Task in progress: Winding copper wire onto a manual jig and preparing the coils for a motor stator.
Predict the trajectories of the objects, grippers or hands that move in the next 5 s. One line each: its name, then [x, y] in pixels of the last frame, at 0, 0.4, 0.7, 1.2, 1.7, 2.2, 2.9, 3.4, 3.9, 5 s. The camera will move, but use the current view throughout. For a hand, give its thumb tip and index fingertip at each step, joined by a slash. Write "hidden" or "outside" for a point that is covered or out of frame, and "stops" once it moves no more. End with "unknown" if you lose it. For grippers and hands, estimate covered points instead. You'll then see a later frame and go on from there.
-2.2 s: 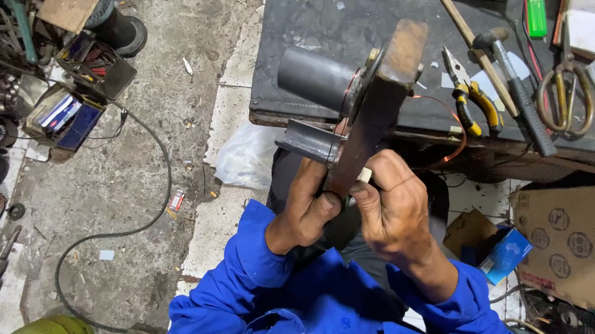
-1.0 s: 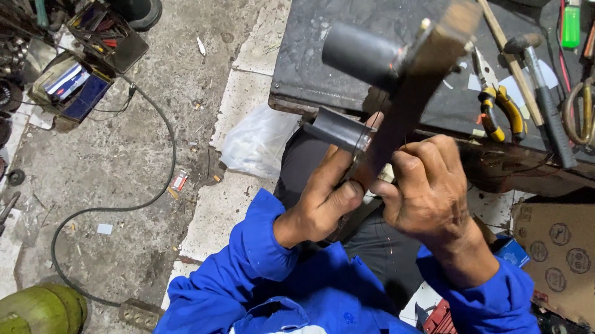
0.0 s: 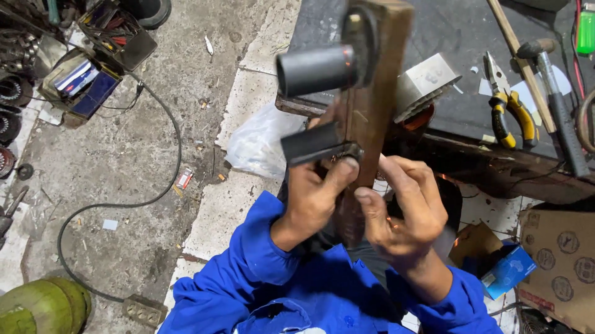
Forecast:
wooden winding jig with two grey pipe posts: [358, 116] [319, 132] [330, 137] [341, 140] [344, 136] [336, 136] [324, 141] [316, 146] [320, 149] [338, 163]
small copper wire loop: [347, 97] [316, 100] [312, 109] [335, 124] [360, 122] [346, 109] hidden hidden [415, 44] [415, 44]
long strand of copper wire: [446, 178] [436, 196] [457, 172] [479, 179] [478, 165] [468, 160] hidden hidden [408, 242] hidden
left hand: [351, 161]/[336, 104] [351, 153]/[344, 131] [321, 151]/[344, 116] [339, 166]/[344, 134] [368, 177]/[346, 121] [335, 149]/[334, 109] [326, 143]/[327, 112] [307, 147]/[316, 118] [314, 150]/[327, 124] [343, 180]/[355, 151]
right hand: [365, 190]/[381, 160] [351, 178]/[361, 156] [361, 161]/[367, 144] [361, 166]/[360, 153] [368, 170]/[366, 157] [355, 163]/[354, 151] [490, 109]/[491, 105] [530, 103]/[526, 94] [499, 202]/[484, 192] [357, 192]/[351, 195]

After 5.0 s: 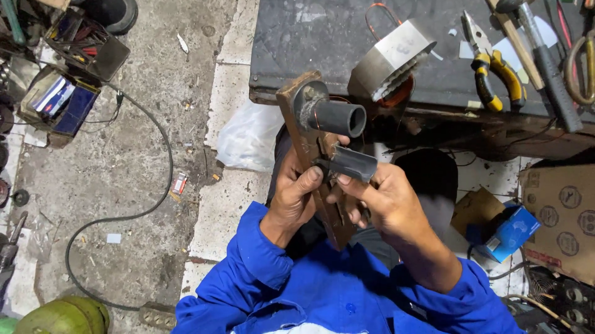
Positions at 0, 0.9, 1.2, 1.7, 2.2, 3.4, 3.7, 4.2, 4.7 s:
wooden winding jig with two grey pipe posts: [318, 153] [330, 200] [337, 201] [331, 195] [333, 194] [338, 202] [342, 207] stops
left hand: [324, 171]/[335, 137] [319, 194]/[341, 181] [332, 207]/[348, 194] [330, 201]/[333, 203] [330, 226]/[336, 204] [329, 228]/[347, 222] [334, 236]/[342, 224] [333, 236]/[337, 230] [344, 240]/[342, 232]
right hand: [341, 180]/[336, 183] [343, 235]/[338, 236] [347, 232]/[341, 235] [350, 237]/[346, 229] [336, 237]/[338, 233] [348, 221]/[354, 178] [369, 199]/[372, 180] [354, 198]/[361, 206] [362, 191]/[368, 201]

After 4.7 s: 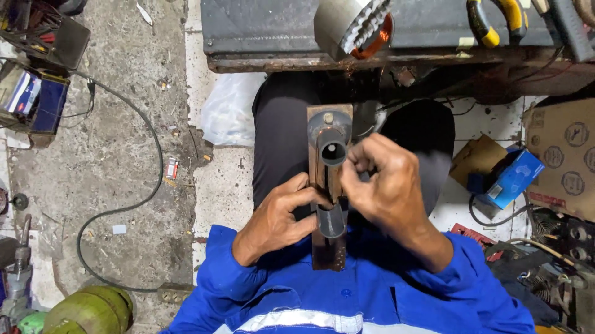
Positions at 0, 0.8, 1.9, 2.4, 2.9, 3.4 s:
wooden winding jig with two grey pipe posts: [329, 184] [329, 188] [331, 186] [332, 185] [301, 169] [329, 149]
left hand: [332, 215]/[330, 207] [338, 226]/[328, 212] [344, 225]/[332, 211] [341, 218]/[333, 207] [320, 198]/[306, 191] [346, 182]/[326, 179]
right hand: [346, 162]/[354, 172] [327, 201]/[326, 201] [335, 203]/[330, 204] [338, 198]/[327, 202] [408, 227]/[407, 233] [394, 262]/[395, 266]

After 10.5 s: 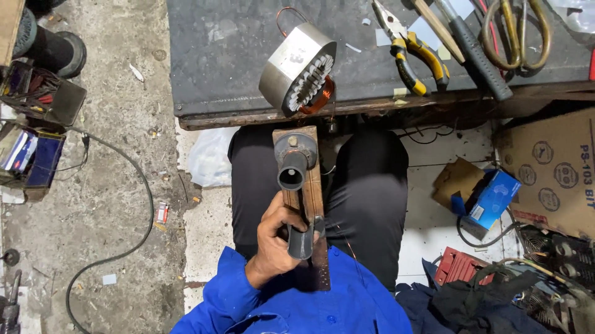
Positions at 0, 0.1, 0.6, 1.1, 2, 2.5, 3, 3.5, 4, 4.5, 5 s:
wooden winding jig with two grey pipe posts: [302, 204] [301, 205] [281, 197] [257, 149] [234, 119] [246, 144] [260, 163] [294, 181] [271, 184] [244, 195] [249, 193]
short white wire sleeve: hidden hidden [311, 179] [311, 179] [311, 179] [311, 179] [311, 179] [311, 179] [311, 179] [311, 179] [325, 185]
left hand: [318, 231]/[302, 229] [317, 231]/[301, 229] [304, 225]/[252, 188] [286, 183]/[228, 132] [258, 148]/[220, 92] [272, 184]/[217, 116] [283, 206]/[239, 137] [308, 215]/[268, 158] [294, 217]/[252, 161] [244, 235]/[225, 173] [263, 215]/[231, 163]

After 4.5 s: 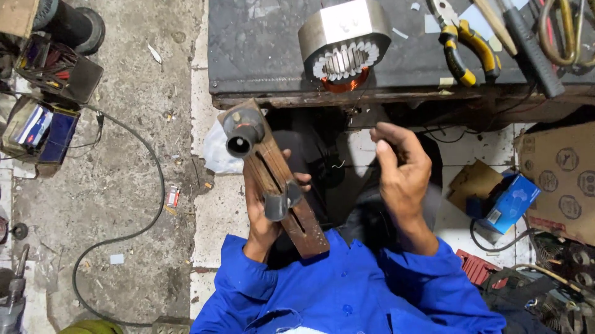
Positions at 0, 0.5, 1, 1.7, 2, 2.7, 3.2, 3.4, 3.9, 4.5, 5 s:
wooden winding jig with two grey pipe posts: [274, 178] [280, 176] [297, 179] [331, 195] [337, 172] [344, 165] [346, 166] [347, 166] [344, 164] [345, 160] [384, 179]
long strand of copper wire: hidden hidden hidden hidden [358, 205] [361, 202] [362, 203] [366, 207] [371, 178] [369, 151] [352, 124]
short white wire sleeve: [338, 165] [356, 172] [371, 179] hidden hidden [369, 210] [370, 210] [377, 218] [398, 176] [406, 123] hidden
left hand: [273, 218]/[255, 155] [294, 199]/[262, 145] [274, 196]/[280, 151] [324, 222]/[342, 190] [339, 186]/[344, 154] [358, 181]/[351, 154] [359, 183]/[352, 156] [361, 187]/[347, 148] [361, 186]/[341, 145] [359, 185]/[342, 139] [359, 226]/[354, 147]
right hand: [380, 144]/[377, 126] [333, 173]/[333, 161] [366, 181]/[362, 169] [373, 197]/[366, 192] [364, 205]/[358, 198] [366, 213]/[360, 212] [366, 217]/[362, 215] [370, 223]/[368, 214] [398, 179]/[394, 175] [381, 128]/[393, 118] [446, 188]/[423, 174]

